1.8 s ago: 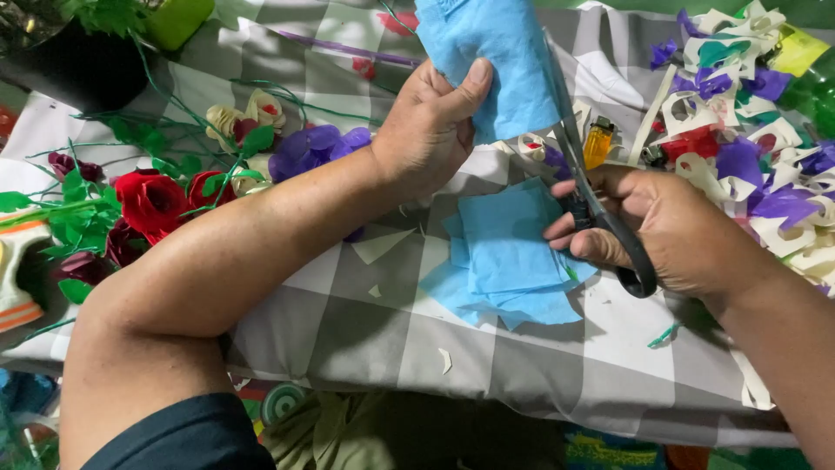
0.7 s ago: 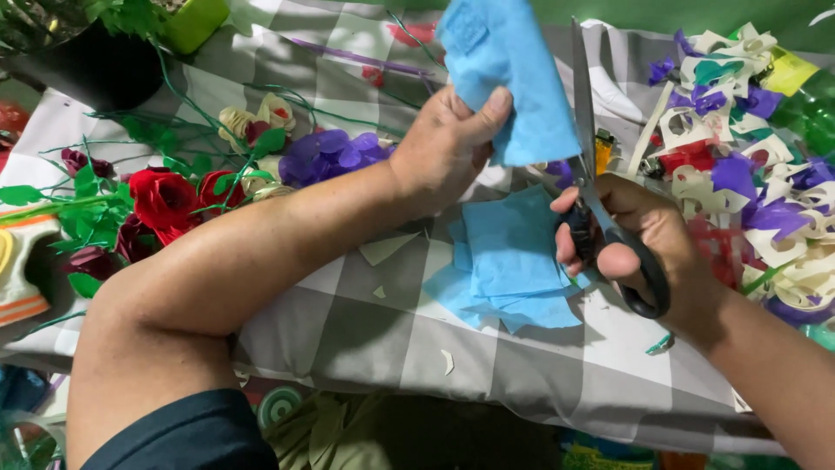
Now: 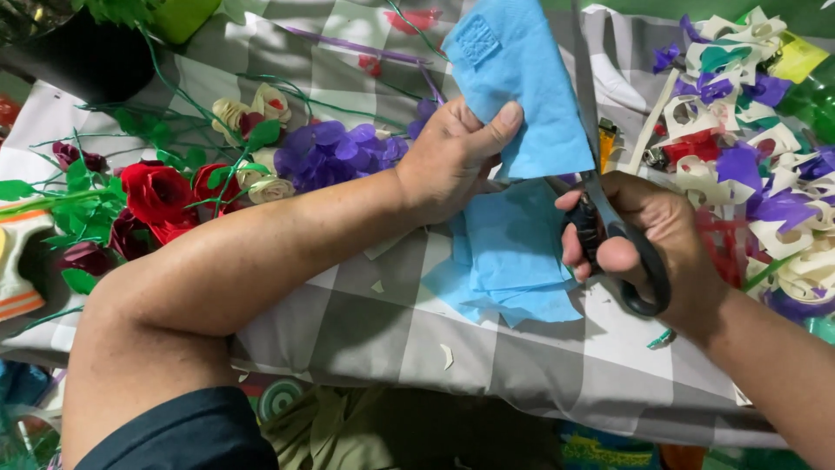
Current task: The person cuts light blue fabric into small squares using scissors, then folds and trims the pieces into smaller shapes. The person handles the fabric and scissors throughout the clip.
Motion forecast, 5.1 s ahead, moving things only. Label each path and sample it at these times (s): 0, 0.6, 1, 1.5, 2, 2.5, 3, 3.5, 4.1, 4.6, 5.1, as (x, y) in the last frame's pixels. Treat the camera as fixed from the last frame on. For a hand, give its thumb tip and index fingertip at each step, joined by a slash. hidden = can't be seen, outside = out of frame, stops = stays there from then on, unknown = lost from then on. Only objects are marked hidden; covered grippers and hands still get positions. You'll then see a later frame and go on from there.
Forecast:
large black-handled scissors: (596, 193) (590, 194) (596, 198) (597, 196) (675, 148) (662, 126) (681, 133) stops
light blue folded fabric sheets: (524, 89) (532, 103) (539, 120) (547, 141) (556, 135) (561, 148) (571, 160) (573, 201) (562, 142) (547, 140) (551, 154)
left hand: (518, 109)/(513, 139) (527, 130)/(475, 171) (534, 146)/(502, 177) (541, 164)/(507, 197) (536, 156)/(536, 172) (538, 162)/(539, 162) (541, 171)/(556, 153) (543, 181)/(555, 164) (534, 160)/(553, 140) (521, 149)/(529, 149) (522, 159)/(480, 175)
right hand: (607, 255)/(564, 209) (600, 248)/(567, 205) (597, 250)/(566, 198) (611, 244)/(573, 180) (631, 165)/(693, 107) (678, 174)/(701, 123) (703, 106)/(739, 80) (593, 201)/(598, 172) (667, 146)/(619, 144) (590, 242)/(607, 167) (576, 253)/(585, 173)

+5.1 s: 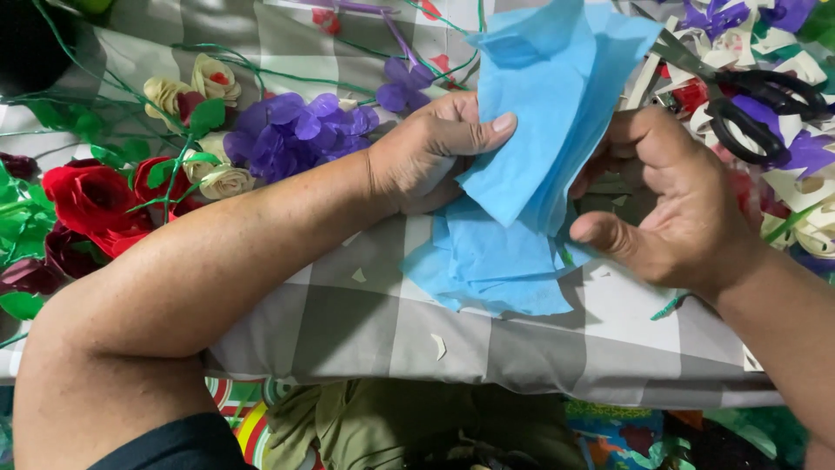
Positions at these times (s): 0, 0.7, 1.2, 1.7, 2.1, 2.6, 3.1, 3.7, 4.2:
light blue folded fabric sheets: (548, 115) (550, 128) (554, 129) (545, 134) (574, 131) (571, 131) (594, 154) (587, 166) (584, 150)
left hand: (513, 124)/(465, 146) (519, 138)/(484, 162) (518, 141)/(530, 161) (515, 145)/(517, 179) (538, 144)/(536, 148) (499, 79)/(560, 117) (505, 124)/(562, 130) (532, 169)/(564, 143) (529, 140)/(521, 175)
right hand: (581, 232)/(588, 135) (587, 224)/(574, 162) (576, 245)/(580, 170) (591, 232)/(598, 113) (574, 209)/(578, 141) (577, 168)/(586, 164) (583, 150)/(589, 88) (568, 190)/(570, 149) (565, 196)/(625, 114)

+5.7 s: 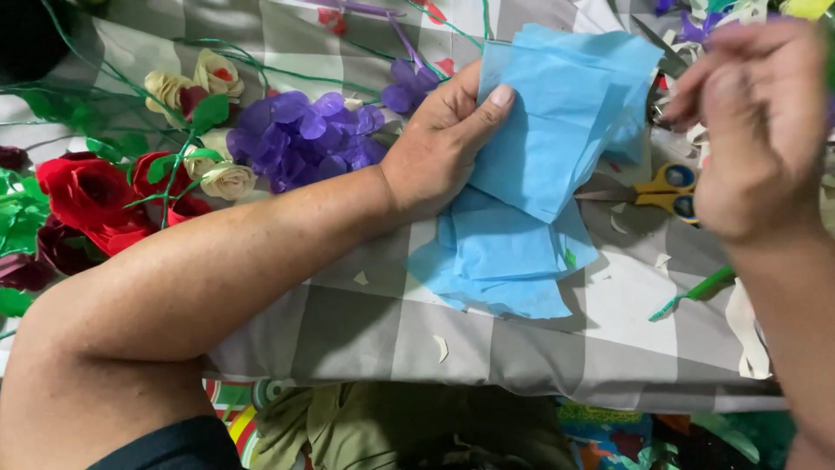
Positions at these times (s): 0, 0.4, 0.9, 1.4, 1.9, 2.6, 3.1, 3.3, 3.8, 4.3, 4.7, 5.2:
light blue folded fabric sheets: (551, 124) (559, 132) (557, 140) (571, 177) (555, 178) (594, 182) (577, 143) (564, 135) (564, 147) (564, 177) stops
left hand: (508, 90)/(531, 101) (519, 103)/(538, 109) (532, 119)/(536, 100) (539, 141)/(564, 121) (535, 135)/(561, 110) (534, 142)/(564, 112) (545, 146)/(566, 126) (542, 142)/(533, 146) (544, 141)/(557, 123) (529, 145)/(552, 139) (504, 149)/(553, 136) (543, 173)/(555, 125)
right hand: (721, 74)/(717, 41) (615, 146)/(645, 195) (559, 184)/(547, 127) (633, 181)/(590, 147) (608, 188)/(572, 149) (592, 201)/(618, 141) (614, 201)/(577, 176) (621, 144)/(585, 149) (578, 165)/(573, 145) (636, 171)/(595, 167) (631, 163)/(588, 175) (604, 170)/(594, 110)

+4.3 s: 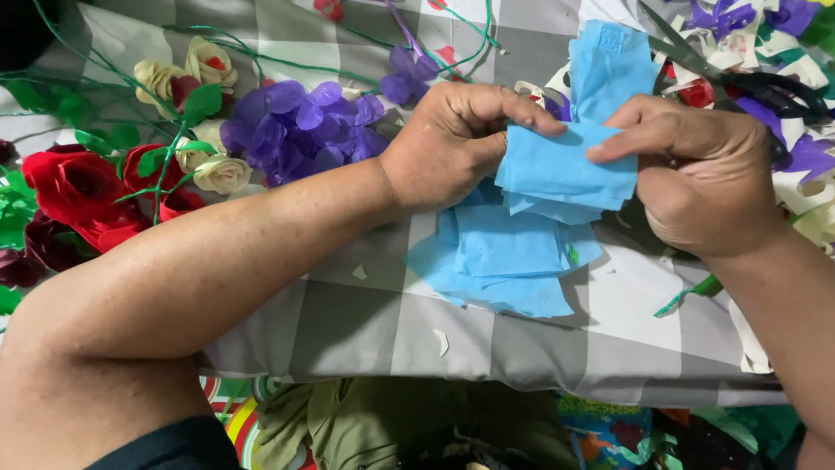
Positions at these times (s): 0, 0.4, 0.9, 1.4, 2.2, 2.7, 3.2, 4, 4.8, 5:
large black-handled scissors: (715, 74) (715, 74) (715, 74) (715, 74) (714, 77) (719, 74) (774, 53) (700, 111) (629, 124) (609, 134)
light blue folded fabric sheets: (568, 170) (566, 165) (567, 170) (570, 143) (511, 62) (508, 60) (507, 57) (465, 15) (488, 32) (491, 42)
left hand: (532, 136)/(557, 130) (506, 141)/(557, 127) (547, 166)/(559, 115) (569, 193)/(578, 164) (511, 71)/(507, 108) (504, 67)/(501, 100) (505, 68)/(449, 139) (459, 16)/(478, 12) (483, 49)/(506, 43) (488, 58)/(503, 68)
right hand: (642, 164)/(600, 159) (637, 155)/(593, 168) (610, 163)/(600, 99) (597, 148)/(608, 135) (737, 125)/(761, 78) (727, 124)/(744, 66) (756, 89)/(790, 19) (793, 198)/(647, 125) (698, 183)/(623, 139) (684, 203)/(592, 160)

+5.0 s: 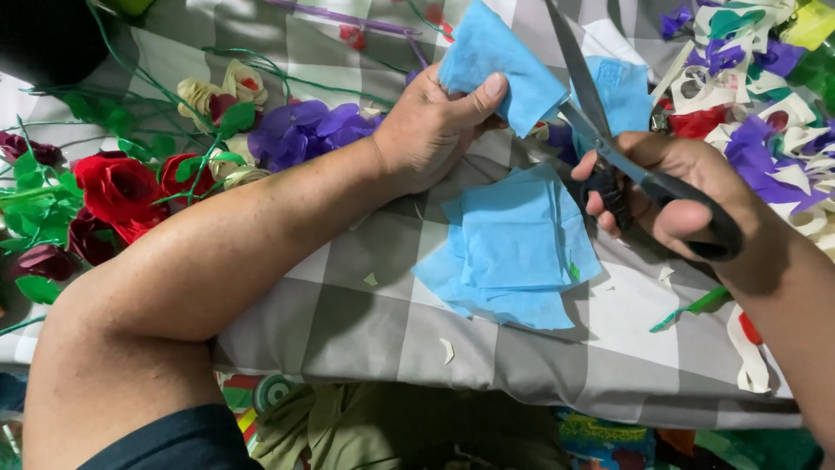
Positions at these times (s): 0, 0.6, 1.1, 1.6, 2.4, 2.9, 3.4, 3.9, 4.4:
large black-handled scissors: (609, 153) (596, 160) (589, 168) (593, 172) (664, 135) hidden hidden hidden hidden
light blue folded fabric sheets: (504, 69) (498, 72) (513, 89) (533, 114) (542, 115) (555, 120) (559, 156) (560, 221) (505, 257)
left hand: (501, 83)/(513, 92) (503, 82)/(508, 100) (514, 104)/(468, 120) (535, 130)/(501, 141) (539, 133)/(498, 142) (544, 137)/(506, 152) (563, 169)/(560, 167) (508, 92)/(553, 107) (514, 108)/(531, 137)
right hand: (678, 216)/(594, 179) (621, 222)/(576, 187) (613, 227)/(570, 187) (615, 236)/(574, 187) (613, 183)/(638, 126) unknown

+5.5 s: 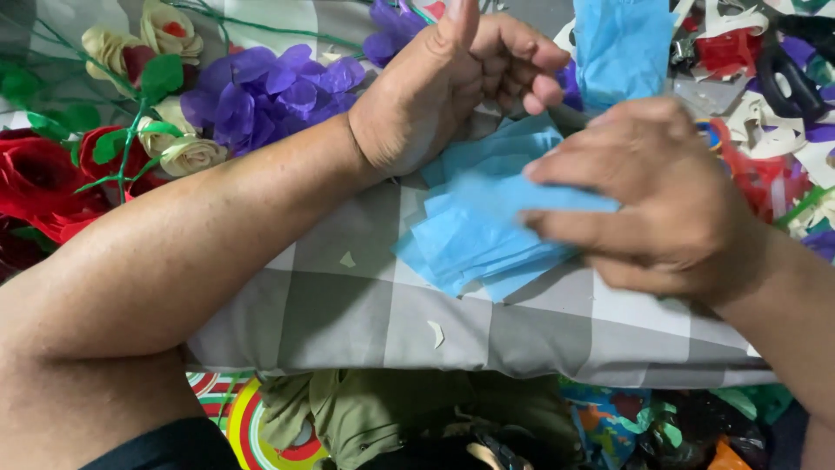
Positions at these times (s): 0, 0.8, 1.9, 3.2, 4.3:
light blue fabric with embossed patch: (622, 46) (624, 44) (601, 143) (589, 109) (595, 134)
left hand: (458, 4)/(563, 65) (531, 63)/(562, 75) (554, 147)/(586, 37) (563, 81)/(526, 108) (570, 132)/(581, 98)
right hand: (579, 227)/(526, 218) (588, 161)/(612, 49) (631, 119)/(615, 91) (609, 127)/(600, 88) (676, 113)/(618, 119)

